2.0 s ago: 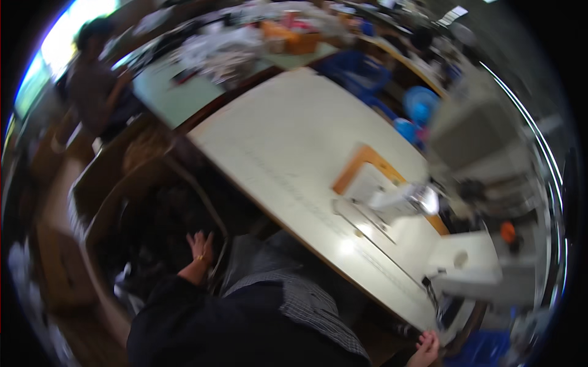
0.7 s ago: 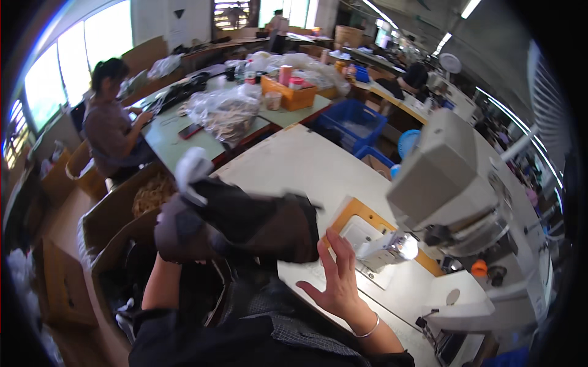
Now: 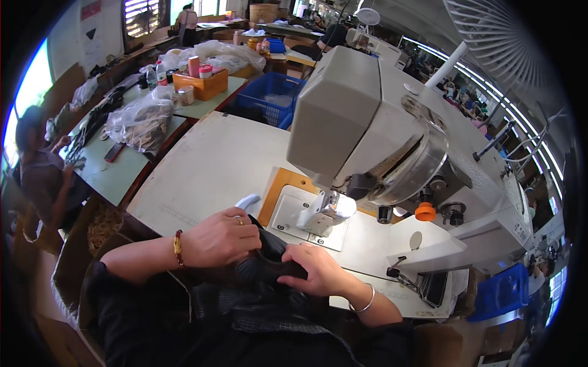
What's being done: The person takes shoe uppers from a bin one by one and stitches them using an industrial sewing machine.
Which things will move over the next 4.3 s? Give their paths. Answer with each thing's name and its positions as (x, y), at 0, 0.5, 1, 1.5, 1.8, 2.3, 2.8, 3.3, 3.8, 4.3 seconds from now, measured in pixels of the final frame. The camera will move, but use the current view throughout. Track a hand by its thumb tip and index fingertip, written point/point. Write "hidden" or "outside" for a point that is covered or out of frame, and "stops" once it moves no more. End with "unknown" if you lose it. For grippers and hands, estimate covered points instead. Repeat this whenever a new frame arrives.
black and brown shoe upper: (260, 261) (279, 267) (302, 249) (299, 243) (302, 241) (298, 237) (296, 234) (303, 241) (296, 239) (291, 235)
left hand: (249, 256)/(255, 247) (260, 250)/(262, 241) (312, 201)/(315, 192) (323, 172)/(323, 162) (325, 157)/(324, 148) (326, 122)/(321, 113) (290, 91)/(284, 86) (313, 260)/(316, 220) (294, 246)/(299, 214) (288, 223)/(291, 199)
right hand: (281, 281)/(288, 264) (301, 267)/(319, 261) (340, 245)/(340, 239) (335, 248)/(335, 243) (335, 249)/(337, 240) (329, 248)/(333, 246) (328, 247)/(327, 247) (325, 242)/(322, 242) (318, 238)/(313, 237) (315, 233)/(317, 242)

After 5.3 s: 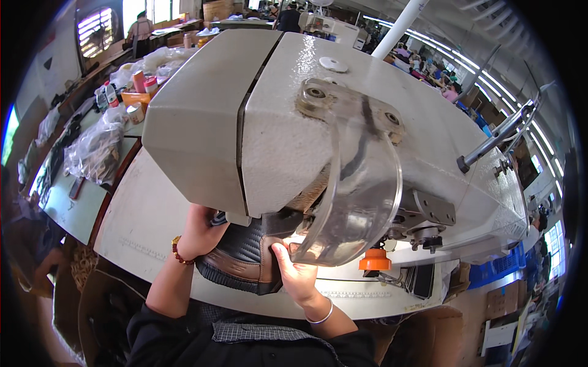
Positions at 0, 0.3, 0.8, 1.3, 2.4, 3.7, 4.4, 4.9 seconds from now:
black and brown shoe upper: (241, 252) (239, 249) (238, 244) (240, 238) (236, 229) (241, 228) (237, 238) (230, 237)
left hand: (227, 219)/(229, 200) (228, 210)/(232, 199) (226, 200)/(233, 193) (174, 212)/(179, 208) (253, 242)/(252, 223) (258, 240)/(261, 226) (255, 245)/(256, 234) (256, 238)/(257, 233)
right hand: (272, 248)/(278, 248) (268, 251)/(277, 248) (265, 255)/(272, 249) (267, 253)/(272, 241) (291, 304)/(293, 296) (302, 332)/(297, 327) (292, 252)/(296, 249) (294, 253)/(291, 245)

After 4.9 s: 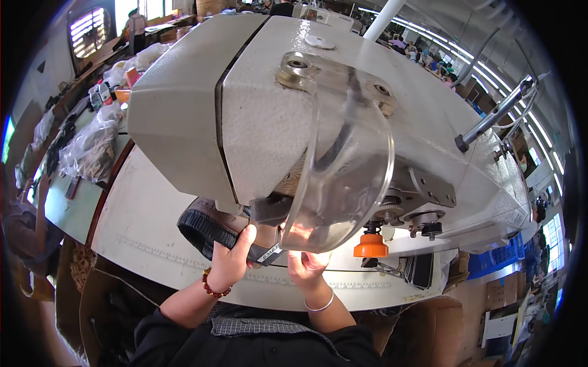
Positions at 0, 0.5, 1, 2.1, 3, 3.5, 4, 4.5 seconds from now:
black and brown shoe upper: (225, 228) (221, 223) (212, 214) (251, 219) (217, 217) (208, 214) (215, 214) (227, 221)
left hand: (251, 229)/(253, 224) (254, 221)/(254, 218) (253, 213)/(249, 203) (262, 177)/(264, 165) (249, 213)/(250, 214) (252, 206)/(251, 206) (250, 208)/(252, 206) (251, 224)/(257, 229)
right hand: (290, 243)/(287, 235) (290, 241)/(289, 230) (288, 242)/(286, 238) (283, 236)/(275, 226) (292, 243)/(285, 232) stops

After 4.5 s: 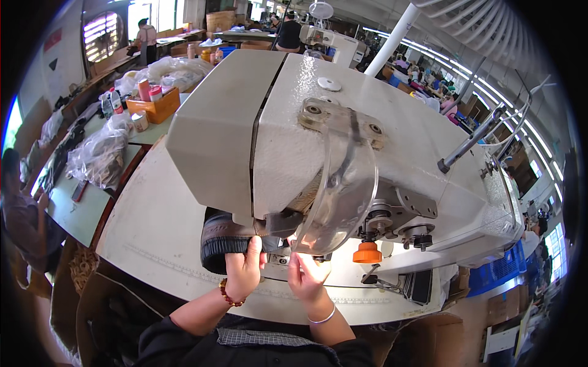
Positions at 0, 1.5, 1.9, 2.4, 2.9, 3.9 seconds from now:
black and brown shoe upper: (234, 236) (245, 255) (236, 261) stops
left hand: (257, 239)/(263, 244) (256, 289)/(243, 255) (262, 245)/(270, 217) (265, 243)/(276, 220) (266, 236)/(278, 217) (266, 233)/(271, 212)

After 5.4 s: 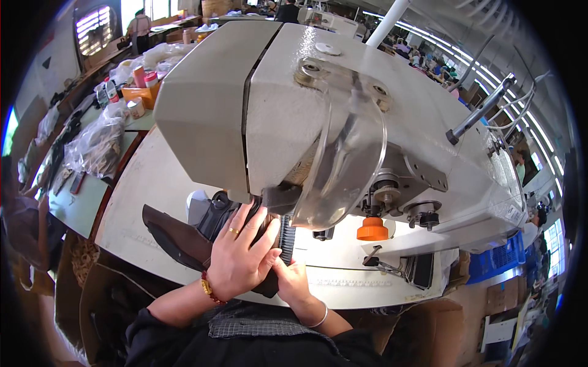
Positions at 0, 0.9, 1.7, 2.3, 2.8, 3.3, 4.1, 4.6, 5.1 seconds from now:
black and brown shoe upper: (213, 233) (210, 228) (208, 226) (207, 226) (207, 228) (206, 226) (205, 222) stops
left hand: (274, 249)/(275, 224) (271, 236)/(272, 221) (269, 235)/(267, 225) (267, 231)/(262, 229) (269, 231)/(262, 230) (268, 227)/(262, 223) (268, 229)/(265, 220) (266, 227)/(263, 216) (266, 228)/(262, 205)
right hand: (270, 255)/(263, 246) (267, 263)/(262, 252) (271, 255)/(264, 247) (271, 253)/(268, 247) (275, 248)/(269, 237) (268, 256)/(266, 245) (271, 250)/(270, 232) (270, 252)/(264, 244) (272, 243)/(268, 235)

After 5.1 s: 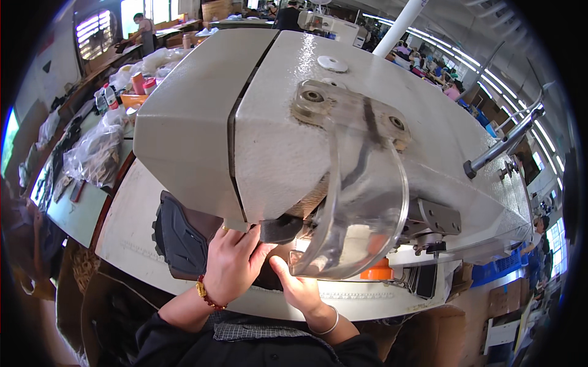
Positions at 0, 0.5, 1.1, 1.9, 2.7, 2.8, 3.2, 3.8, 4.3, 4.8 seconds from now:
black and brown shoe upper: (200, 237) (201, 232) (209, 220) (252, 243) (212, 222) (212, 222) (207, 225) (197, 237) (193, 233) (192, 236)
left hand: (267, 245)/(262, 222) (265, 239)/(265, 213) (271, 260)/(262, 221) (245, 232)/(259, 216) (258, 242)/(260, 231) (259, 243)/(258, 234) (262, 255)/(260, 236) (265, 252)/(264, 239) (265, 238)/(260, 226) (253, 264)/(260, 233)
right hand: (273, 260)/(270, 252) (272, 261)/(268, 263) (249, 279)/(243, 258) (293, 241)/(296, 242) (292, 243)/(292, 230) (291, 253)/(288, 241) (249, 276)/(243, 258) (255, 274)/(252, 272) (255, 263)/(252, 262) (267, 258)/(260, 254)

